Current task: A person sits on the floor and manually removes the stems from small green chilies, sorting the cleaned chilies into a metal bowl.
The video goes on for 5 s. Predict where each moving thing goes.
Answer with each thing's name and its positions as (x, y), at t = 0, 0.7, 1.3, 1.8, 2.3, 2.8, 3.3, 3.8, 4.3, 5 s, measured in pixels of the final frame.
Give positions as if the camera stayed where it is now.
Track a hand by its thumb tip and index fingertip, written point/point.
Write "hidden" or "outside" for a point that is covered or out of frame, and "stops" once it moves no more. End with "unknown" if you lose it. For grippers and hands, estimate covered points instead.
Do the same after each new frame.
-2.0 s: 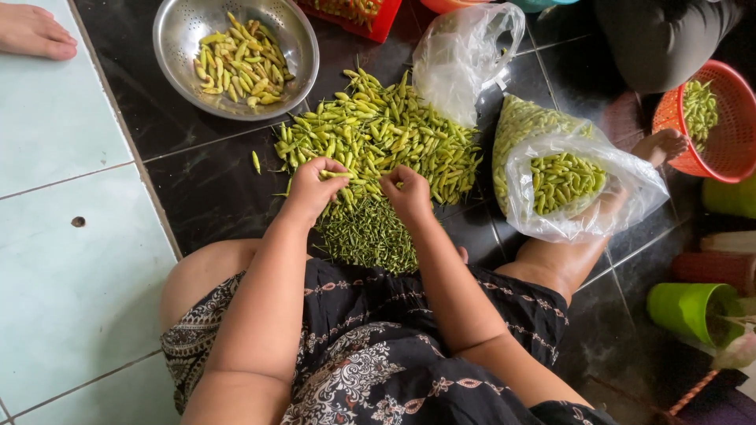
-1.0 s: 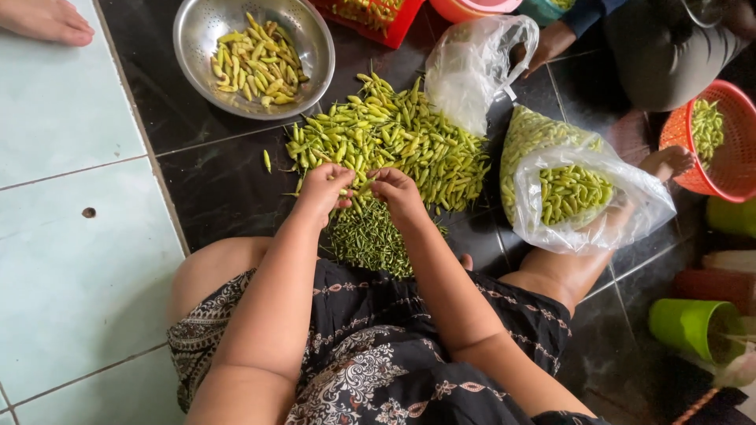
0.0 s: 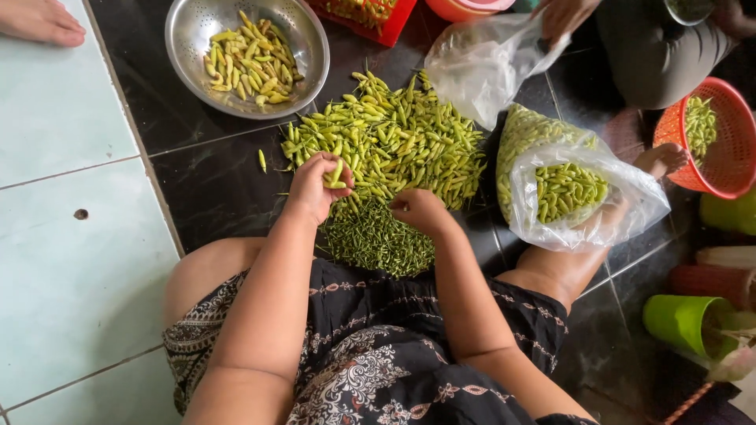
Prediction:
handful of green chilies: (334, 177) (332, 190) (349, 183) (349, 182) (324, 180) (341, 193) (353, 196) (330, 183) (335, 187) (349, 188)
left hand: (334, 158)/(339, 160) (337, 161)/(336, 166) (367, 182)/(365, 177) (369, 183)/(369, 177) (321, 159)/(324, 159) (348, 171)/(345, 172) (367, 179)/(358, 181) (330, 161)/(331, 167) (344, 167)/(341, 167) (371, 189)/(363, 187)
right hand: (394, 213)/(395, 210) (377, 185)/(377, 186) (369, 187)/(372, 190) (381, 181)/(385, 191) (367, 195)/(372, 187) (383, 187)/(383, 189) (376, 189)/(378, 192) (376, 219)/(377, 215) (369, 205)/(373, 207) (383, 189)/(384, 194)

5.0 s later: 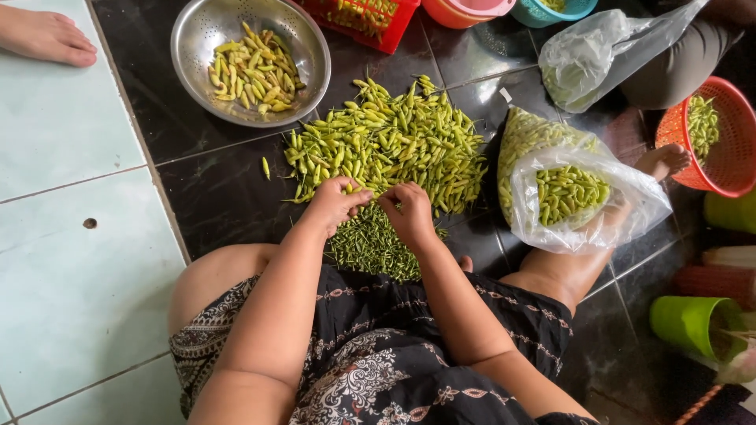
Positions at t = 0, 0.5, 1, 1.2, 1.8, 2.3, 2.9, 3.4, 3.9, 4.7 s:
handful of green chilies: (351, 192) (341, 185) (339, 194) (339, 197) (351, 193) (352, 192) (323, 182) (325, 184) (334, 191) (342, 180)
left hand: (372, 193)/(364, 192) (362, 179)/(353, 181) (346, 177)/(349, 169) (350, 175)/(350, 171) (376, 196)/(367, 198) (374, 196)/(365, 198) (326, 155)/(327, 151) (331, 159)/(329, 159) (348, 163)/(343, 170) (365, 181)/(359, 178)
right hand: (384, 193)/(385, 198) (406, 203)/(408, 204) (382, 175)/(386, 174) (378, 174)/(384, 176) (379, 198)/(379, 190) (397, 187)/(397, 189) (363, 182)/(366, 177) (352, 184)/(354, 173) (367, 180)/(368, 174) (384, 178)/(387, 183)

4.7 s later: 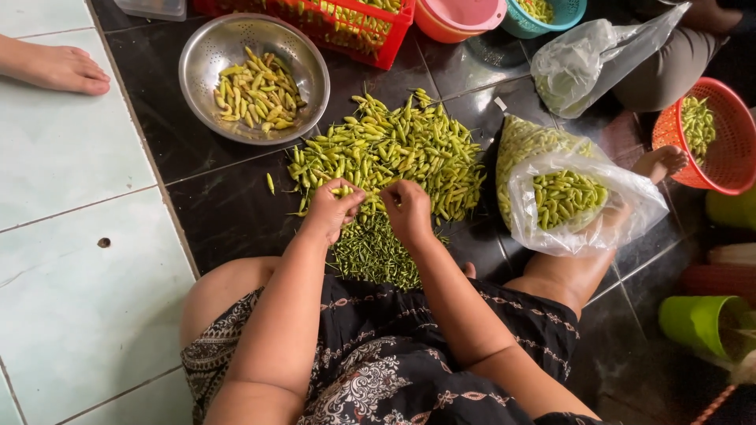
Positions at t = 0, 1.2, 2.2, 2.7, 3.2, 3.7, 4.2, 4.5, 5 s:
handful of green chilies: (343, 194) (342, 206) (345, 195) (317, 193) (318, 197) (335, 198) (341, 193) (346, 193) (362, 224)
left hand: (365, 194)/(360, 191) (359, 186)/(352, 190) (366, 194)/(358, 196) (315, 167)/(313, 159) (317, 168)/(316, 163) (351, 184)/(348, 183) (362, 190)/(357, 188) (364, 189)/(360, 190) (366, 205)/(363, 209)
right hand: (384, 190)/(387, 194) (372, 204)/(373, 201) (382, 190)/(382, 194) (353, 216)/(355, 210) (341, 218)/(345, 212) (368, 202)/(370, 202) (373, 192)/(376, 198) (379, 187)/(382, 196) (416, 212)/(414, 208)

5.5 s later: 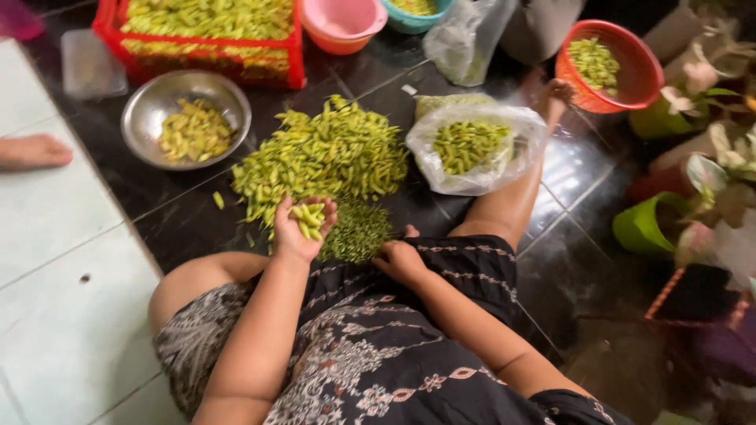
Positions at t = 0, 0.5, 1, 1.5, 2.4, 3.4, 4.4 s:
perforated metal bowl: (187, 120) (187, 120) (187, 120) (187, 120) (187, 120) (187, 120) (378, 72)
handful of green chilies: (308, 220) (444, 153) hidden hidden hidden hidden hidden
left hand: (287, 193)/(314, 197) (415, 112)/(428, 128) (278, 183)/(294, 185) (218, 203)/(230, 208) (281, 215)/(282, 218) (228, 171)/(231, 176) (353, 112)/(337, 118)
right hand: (375, 264)/(383, 258) (378, 262)/(384, 257) (384, 254)/(392, 254) (386, 254)/(391, 250) (383, 250)/(390, 248) (370, 249)/(372, 250) (371, 252)/(371, 250)

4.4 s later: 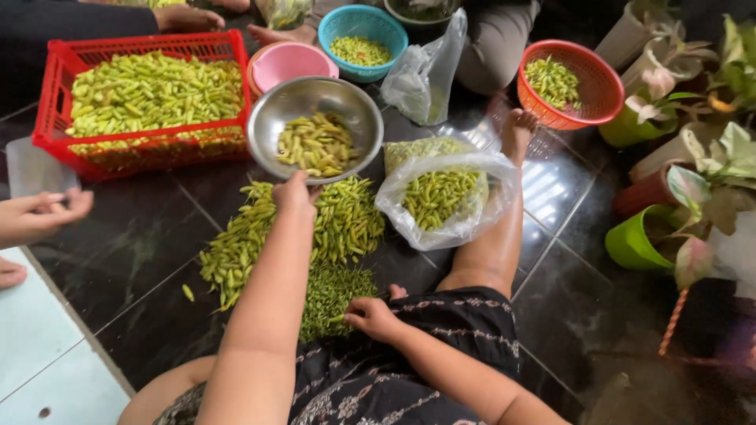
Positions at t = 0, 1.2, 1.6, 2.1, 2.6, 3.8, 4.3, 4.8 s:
perforated metal bowl: (315, 130) (377, 109) (379, 107) (384, 101) (391, 91) (370, 113) stops
small green chili: (338, 318) hidden hidden hidden hidden (330, 316) (308, 293) (300, 293)
left hand: (301, 173)/(287, 181) (363, 136)/(359, 139) (365, 135)/(361, 138) (367, 131)/(364, 132) (374, 118)/(371, 121) (329, 314)/(325, 310) (303, 292)/(304, 292) (275, 279)/(295, 289)
right hand: (345, 319)/(345, 317) (341, 317)/(340, 320) (341, 316)/(343, 320) (338, 315)/(345, 320) (338, 315)/(340, 318) (327, 319)/(329, 317) (309, 296)/(307, 289) (311, 291)/(313, 293)

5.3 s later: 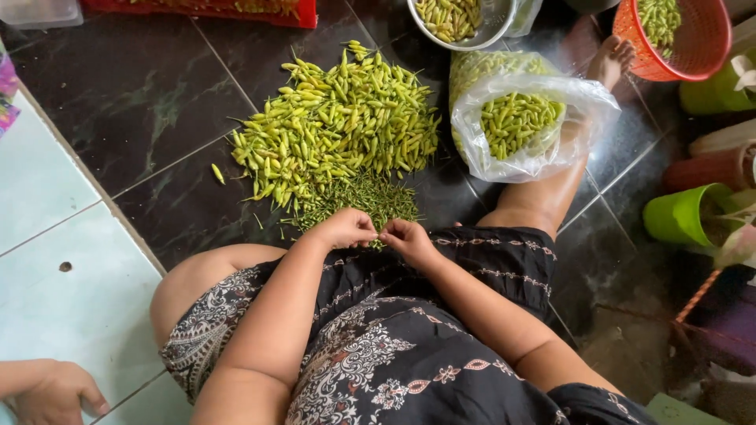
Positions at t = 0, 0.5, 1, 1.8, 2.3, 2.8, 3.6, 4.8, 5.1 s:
small green chili: (376, 240) (368, 225) (365, 213) (226, 180) hidden hidden hidden hidden hidden
left hand: (375, 239)/(372, 240) (368, 225)/(367, 226) (364, 214)/(363, 214) (223, 177)/(225, 176) (254, 180)/(254, 178) (256, 178)/(257, 174) (282, 189)/(279, 181) (266, 175)/(268, 174) (258, 171)/(260, 170)
right hand: (379, 238)/(382, 238) (376, 227)/(378, 226) (391, 207)/(394, 207) (392, 209)/(406, 181) (402, 210)/(416, 184) (402, 209)/(415, 184) (368, 222)/(369, 187) (386, 214)/(397, 180) (388, 212)/(401, 180)

